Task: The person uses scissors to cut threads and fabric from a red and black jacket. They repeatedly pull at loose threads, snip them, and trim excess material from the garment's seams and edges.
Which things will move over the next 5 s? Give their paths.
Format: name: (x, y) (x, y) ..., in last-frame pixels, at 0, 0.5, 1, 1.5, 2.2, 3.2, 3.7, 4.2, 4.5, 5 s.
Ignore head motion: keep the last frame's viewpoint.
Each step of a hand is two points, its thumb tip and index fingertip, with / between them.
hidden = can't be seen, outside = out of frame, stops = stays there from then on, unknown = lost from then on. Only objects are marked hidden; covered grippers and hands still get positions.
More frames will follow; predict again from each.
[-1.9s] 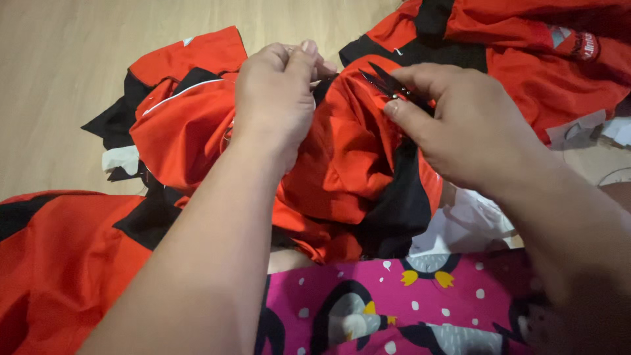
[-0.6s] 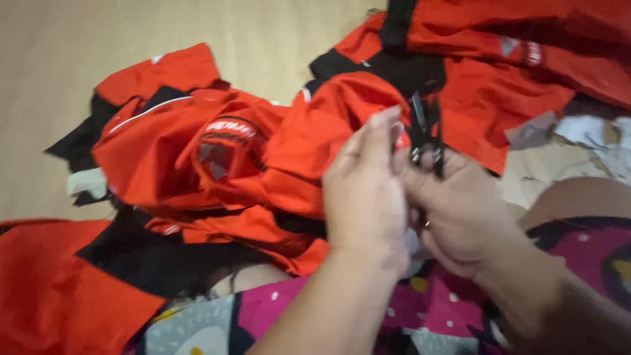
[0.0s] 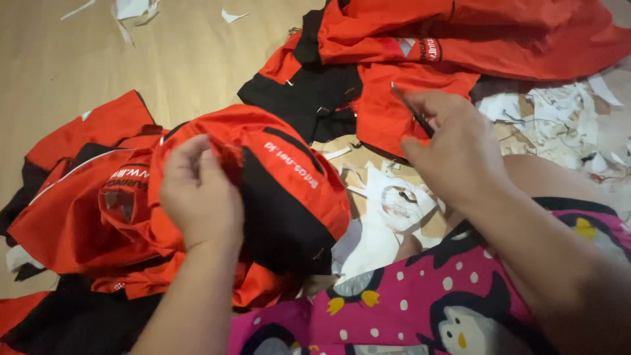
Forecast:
black thread snips: (418, 114) (315, 168) (365, 132) (213, 181) (201, 119) (129, 132) (143, 178) (153, 176) (170, 165) (166, 164)
red and black jacket: (242, 202) (233, 205) (208, 209) (176, 228) (133, 229) (134, 241) (131, 253) (134, 253) (157, 238) (157, 234)
left hand: (208, 153)/(211, 140) (194, 146)/(205, 154) (323, 163)/(325, 186) (126, 191)/(121, 214) (59, 140)/(67, 179) (81, 153)/(105, 157) (80, 169)/(98, 168) (74, 177)/(93, 176) (111, 159)/(119, 175) (58, 139)/(93, 151)
right hand: (399, 144)/(417, 96) (308, 187)/(308, 166) (337, 150)/(340, 147) (185, 205)/(228, 200) (201, 133)/(207, 128) (136, 153)/(158, 153) (146, 199)/(139, 160) (155, 190)/(146, 168) (165, 182)/(160, 160) (161, 180)/(158, 154)

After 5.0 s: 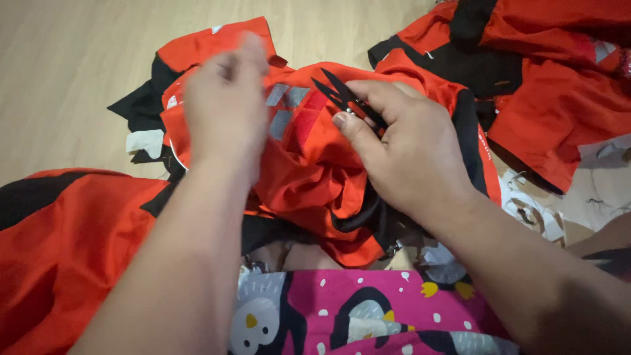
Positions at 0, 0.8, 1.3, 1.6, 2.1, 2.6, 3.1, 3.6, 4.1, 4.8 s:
black thread snips: (351, 102) (342, 104) (400, 148) (404, 149) (385, 155) (369, 155) (455, 133) (419, 120) (417, 117) (409, 100)
red and black jacket: (315, 168) (317, 174) (325, 147) (358, 164) (370, 173) (357, 180) (392, 169) (391, 166) (392, 171) (339, 172)
left hand: (264, 45)/(278, 68) (284, 88)/(297, 106) (370, 154)/(361, 167) (352, 132)/(348, 144) (353, 133)/(346, 144) (337, 133)/(332, 147) (403, 115)/(394, 115) (378, 94)/(374, 112) (373, 101)/(367, 119) (289, 78)/(324, 107)
right hand: (343, 117)/(343, 89) (339, 122)/(329, 87) (396, 159)/(394, 136) (402, 165)/(401, 142) (388, 172)/(406, 172) (375, 171)/(398, 178) (446, 147)/(445, 130) (420, 138)/(418, 126) (416, 128)/(412, 113) (381, 117)/(406, 135)

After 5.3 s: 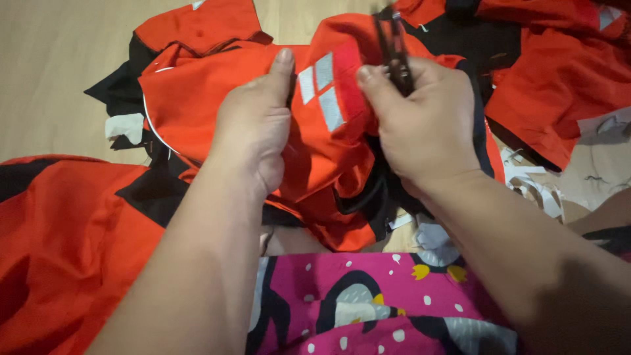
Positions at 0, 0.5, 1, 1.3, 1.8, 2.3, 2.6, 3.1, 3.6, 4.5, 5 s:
black thread snips: (394, 54) (421, 50) (361, 101) (344, 104) (376, 84) (450, 112) (545, 84) (547, 65) (564, 63) (521, 81) (550, 62)
red and black jacket: (325, 153) (354, 149) (328, 158) (322, 164) (323, 157) (318, 146) (355, 135) (354, 101) (362, 101) (379, 105) (379, 103)
left hand: (287, 51)/(299, 87) (345, 93)/(346, 51) (309, 71)/(309, 81) (307, 73)/(305, 78) (284, 84)/(285, 77) (203, 90)/(188, 79) (334, 88)/(316, 113) (394, 80)/(402, 88) (397, 91)/(375, 99) (380, 86)/(366, 93) (372, 40)/(376, 68)
right hand: (363, 68)/(367, 89) (387, 58)/(388, 81) (369, 126)/(373, 87) (349, 123)/(356, 91) (387, 105)/(383, 97) (405, 133)/(450, 141) (480, 107)/(510, 107) (487, 77)/(474, 78) (482, 69)/(524, 73) (443, 94)/(481, 98) (460, 78)/(504, 86)

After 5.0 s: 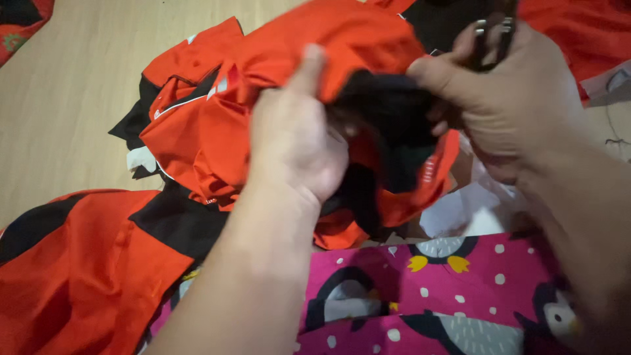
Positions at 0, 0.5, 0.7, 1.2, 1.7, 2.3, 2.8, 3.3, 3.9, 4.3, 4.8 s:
black thread snips: (495, 35) (495, 1) outside (305, 96) (315, 137) (320, 152) (380, 107) (560, 12) (464, 65) (419, 89) (375, 114)
red and black jacket: (330, 104) (337, 129) (330, 117) (262, 111) (264, 116) (258, 125) (259, 125) (303, 112) (324, 124) (324, 129) (305, 137)
left hand: (315, 46)/(323, 71) (383, 69)/(397, 71) (291, 35)/(304, 30) (133, 16)/(140, 14) (209, 54)/(218, 51) (218, 102)/(244, 118) (194, 103)/(211, 91) (235, 78)/(209, 57) (190, 100)/(187, 88) (184, 108)/(185, 73) (281, 141)/(233, 77)
right hand: (411, 66)/(454, 66) (407, 17)/(440, 10) (409, 22)/(432, 6) (293, 132)/(296, 96) (293, 151)/(305, 155) (303, 160)/(317, 165) (357, 130)/(362, 127) (500, 35)/(501, 43) (511, 12)/(508, 4) (536, 44)/(552, 27) (364, 143)/(375, 123)

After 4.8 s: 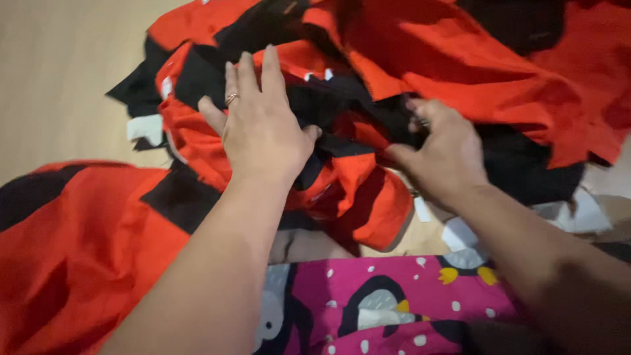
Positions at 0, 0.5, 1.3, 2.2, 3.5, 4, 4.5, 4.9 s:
black thread snips: (418, 116) (537, 82) (367, 80) (404, 11) (370, 67) (414, 34) (376, 97) (370, 96)
red and black jacket: (340, 133) (352, 121) (323, 128) (299, 138) (319, 141) (334, 150) (340, 147) (344, 146)
left hand: (313, 135)/(270, 58) (315, 135)/(311, 121) (315, 97)/(311, 117) (255, 91)/(246, 81) (344, 136)/(310, 140) (358, 102)/(345, 104) (340, 94)/(344, 96) (351, 100)/(349, 96)
right hand: (401, 146)/(416, 127) (488, 120)/(500, 108) (343, 128)/(370, 115) (350, 50)/(374, 55) (338, 103)/(362, 107) (362, 88)/(389, 76) (383, 103)/(376, 112) (378, 104)/(377, 117)

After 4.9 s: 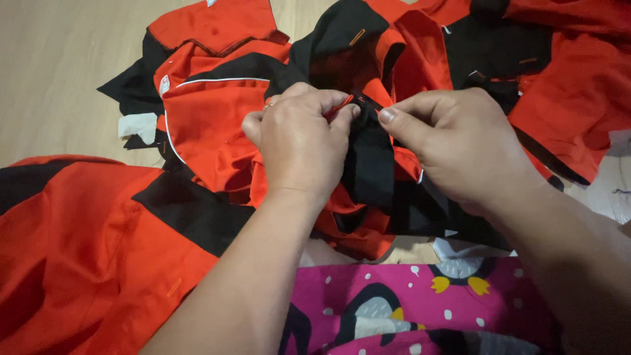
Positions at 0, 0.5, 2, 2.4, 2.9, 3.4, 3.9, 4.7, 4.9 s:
black thread snips: (375, 106) (431, 110) (147, 82) (22, 183) outside outside outside outside outside
red and black jacket: (345, 153) (334, 153) (108, 245) (113, 247) (115, 260) (87, 265) (85, 276) (58, 304) (42, 330)
left hand: (354, 108)/(353, 105) (371, 149)/(286, 90) (40, 202)/(47, 191) (47, 224)/(46, 217) outside outside outside outside outside
right hand: (383, 114)/(380, 126) (396, 116)/(413, 133) (111, 79)/(110, 81) (56, 196)/(24, 180) outside outside outside outside outside

